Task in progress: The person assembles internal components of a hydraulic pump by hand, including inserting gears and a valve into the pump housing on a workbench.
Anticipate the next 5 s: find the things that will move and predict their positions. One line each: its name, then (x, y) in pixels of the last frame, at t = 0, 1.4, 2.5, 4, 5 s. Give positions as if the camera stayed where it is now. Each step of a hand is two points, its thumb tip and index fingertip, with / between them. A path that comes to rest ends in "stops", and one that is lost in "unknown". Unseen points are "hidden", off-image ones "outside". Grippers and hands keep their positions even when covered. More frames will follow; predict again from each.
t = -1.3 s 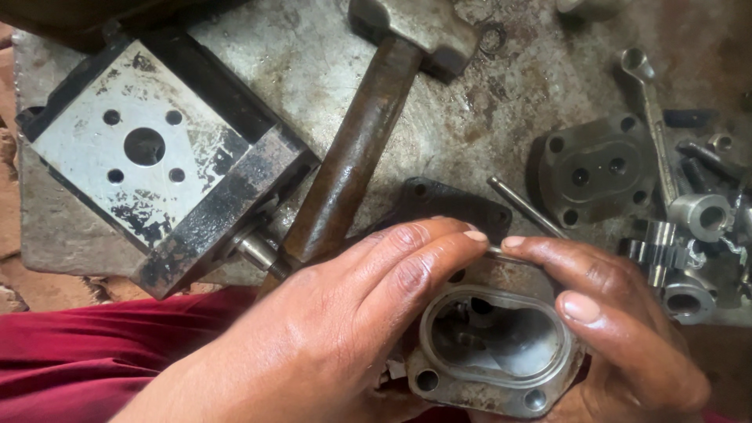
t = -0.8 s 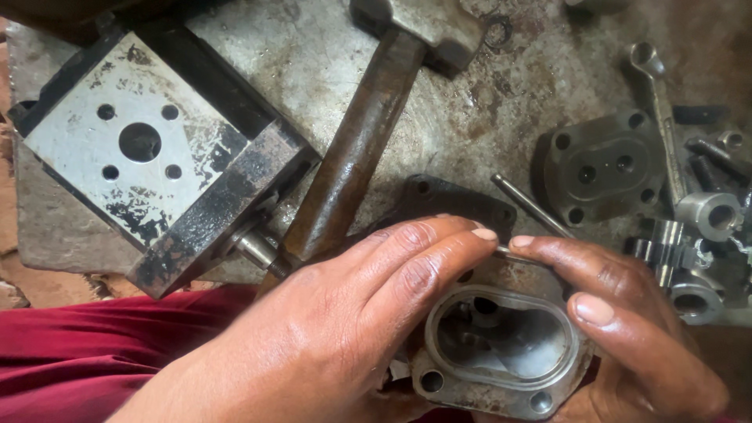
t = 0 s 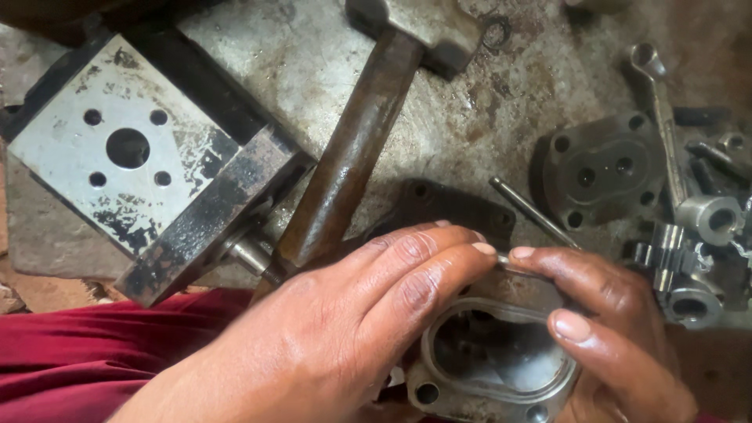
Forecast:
metal gear pump housing: (493, 350) (482, 352) (494, 340) (482, 310) (488, 332)
left hand: (424, 330)/(480, 242) (433, 402)/(483, 266) (443, 387)/(488, 254) (440, 385)/(489, 252) (448, 365)/(498, 240)
right hand: (496, 336)/(571, 296) outside/(559, 308) (643, 321)/(630, 207) (463, 347)/(555, 257) (626, 219)/(634, 157)

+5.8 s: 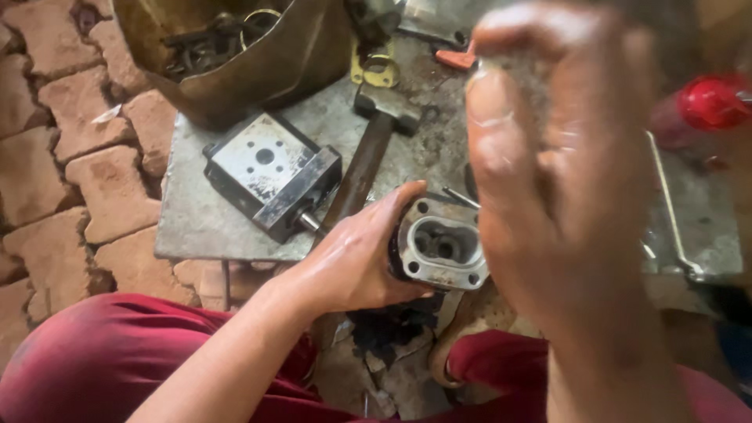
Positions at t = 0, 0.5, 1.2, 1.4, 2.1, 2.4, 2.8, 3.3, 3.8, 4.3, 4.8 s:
metal gear pump housing: (442, 243) (442, 240) (443, 238) (453, 239) (467, 267) (429, 303) (414, 240) (424, 248) (391, 257) (392, 260) (393, 264)
long-stemmed steel valve: (463, 199) (463, 199) (463, 199) (463, 199) (463, 199) (463, 199) (463, 199) (463, 199) (473, 218) (663, 338) (500, 340)
left hand: (425, 294)/(424, 185) (420, 291)/(416, 195) (430, 276)/(419, 185) (456, 243)/(426, 179) (466, 325)/(445, 207) (425, 251)/(441, 235) (371, 218)/(398, 196) (316, 237)/(422, 207) (305, 221)/(398, 205) (324, 222)/(392, 207) (328, 221)/(402, 211)
right hand: (516, 135)/(513, 99) (421, 168)/(470, 76) (465, 296)/(481, 202) (428, 301)/(496, 189) (505, 243)/(463, 219) (476, 251)/(431, 223) (447, 291)/(454, 215) (492, 249)/(437, 216) (497, 243)/(497, 227) (601, 326)/(616, 311) (459, 333)/(460, 315)

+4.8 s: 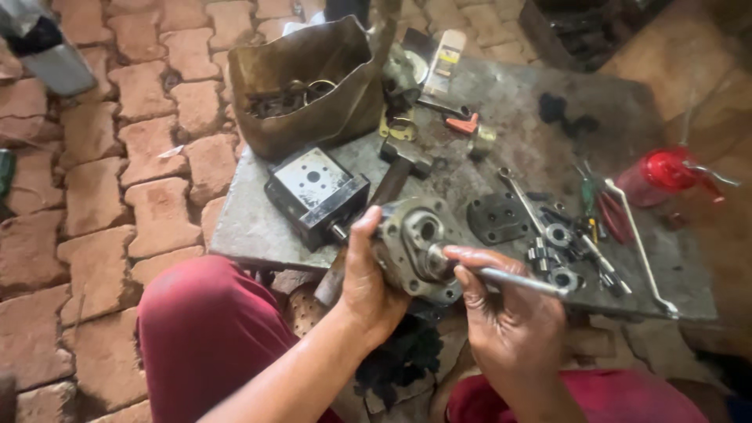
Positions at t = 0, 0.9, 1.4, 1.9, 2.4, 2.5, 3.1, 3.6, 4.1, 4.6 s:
metal gear pump housing: (417, 244) (422, 251) (420, 236) (421, 239) (420, 240) (413, 236) (426, 241) (423, 233) (424, 237) (413, 228)
long-stemmed steel valve: (499, 275) (511, 243) (587, 292) (514, 289) (538, 259) (614, 301) (533, 252) (568, 291) (562, 267) (493, 273)
left hand: (372, 205)/(425, 207) (389, 209)/(433, 205) (372, 202)/(418, 196) (370, 195)/(418, 193) (377, 200)/(420, 187) (365, 197)/(413, 185) (386, 196)/(431, 188) (377, 192)/(424, 184) (385, 195)/(425, 187) (367, 188)/(421, 190)
right hand: (469, 267)/(471, 250) (459, 244)/(462, 228) (495, 258)/(511, 247) (466, 266)/(478, 256) (472, 249)/(481, 237) (504, 257)/(526, 249) (477, 239)/(477, 224) (474, 251)/(477, 238) (478, 236)/(482, 221) (462, 267)/(466, 256)

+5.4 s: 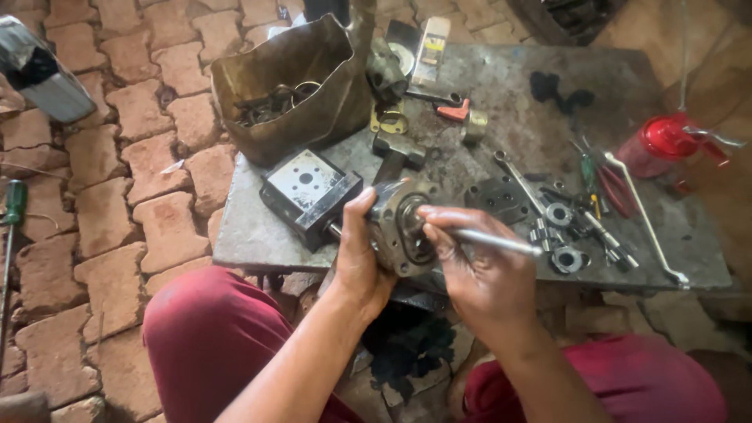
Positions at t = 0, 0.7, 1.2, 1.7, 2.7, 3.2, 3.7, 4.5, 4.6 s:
metal gear pump housing: (403, 228) (397, 220) (392, 215) (391, 219) (410, 214) (450, 247) (446, 238) (443, 243) (442, 242)
long-stemmed steel valve: (476, 236) (553, 232) (599, 238) (621, 228) (648, 238) (657, 231) (621, 223) (629, 215) (625, 213)
left hand: (365, 189)/(410, 187) (341, 183)/(400, 182) (329, 195)/(395, 178) (357, 214)/(385, 187) (421, 243)/(402, 157) (446, 277)/(465, 211) (444, 265)/(463, 195) (435, 273)/(457, 201) (435, 275)/(454, 197)
right hand: (436, 235)/(440, 222) (506, 230)/(504, 221) (540, 238)/(535, 230) (554, 228)/(553, 220) (573, 235)/(573, 226) (590, 230)/(598, 220) (577, 231)/(585, 219) (568, 218)/(570, 210) (560, 218)/(561, 209)

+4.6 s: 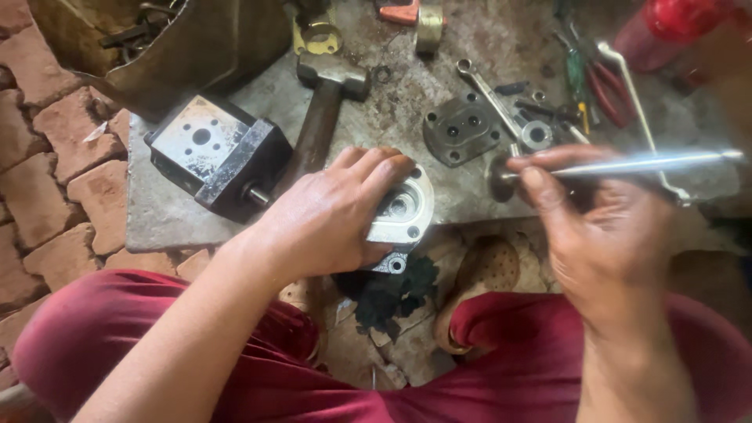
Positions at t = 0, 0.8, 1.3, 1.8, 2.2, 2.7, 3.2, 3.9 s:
long-stemmed steel valve: (617, 167) (397, 161) (498, 193) (493, 167) (455, 168) hidden hidden (432, 180)
left hand: (389, 250)/(402, 153) (377, 253)/(351, 111) (380, 255)/(361, 122) (347, 272)/(335, 259) (322, 236)/(357, 232) (314, 236)/(363, 231) (307, 236)/(364, 228) (297, 242)/(346, 222)
right hand: (532, 174)/(533, 161) (383, 168)/(388, 159) (437, 196)/(435, 182) (457, 181)/(456, 165) (467, 194)/(470, 167) (272, 90)/(295, 96) (269, 175)/(319, 94) (535, 203)/(565, 169)

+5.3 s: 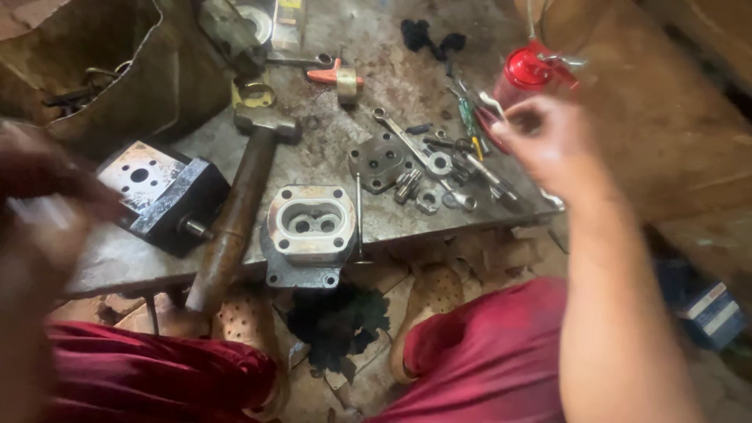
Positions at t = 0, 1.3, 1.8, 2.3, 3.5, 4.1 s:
thin oval seal ring: hidden hidden hidden (412, 166) (308, 219) (306, 221)
left hand: (106, 233)/(102, 217) (204, 110)/(180, 76) (202, 112)/(183, 82) (249, 169)/(226, 133) (289, 244)/(283, 204) (296, 246)/(300, 193)
right hand: (495, 134)/(508, 120) (515, 125)/(518, 121) (515, 113)/(512, 106) (421, 144)/(418, 130) (323, 206)/(328, 197) (323, 210)/(314, 194)

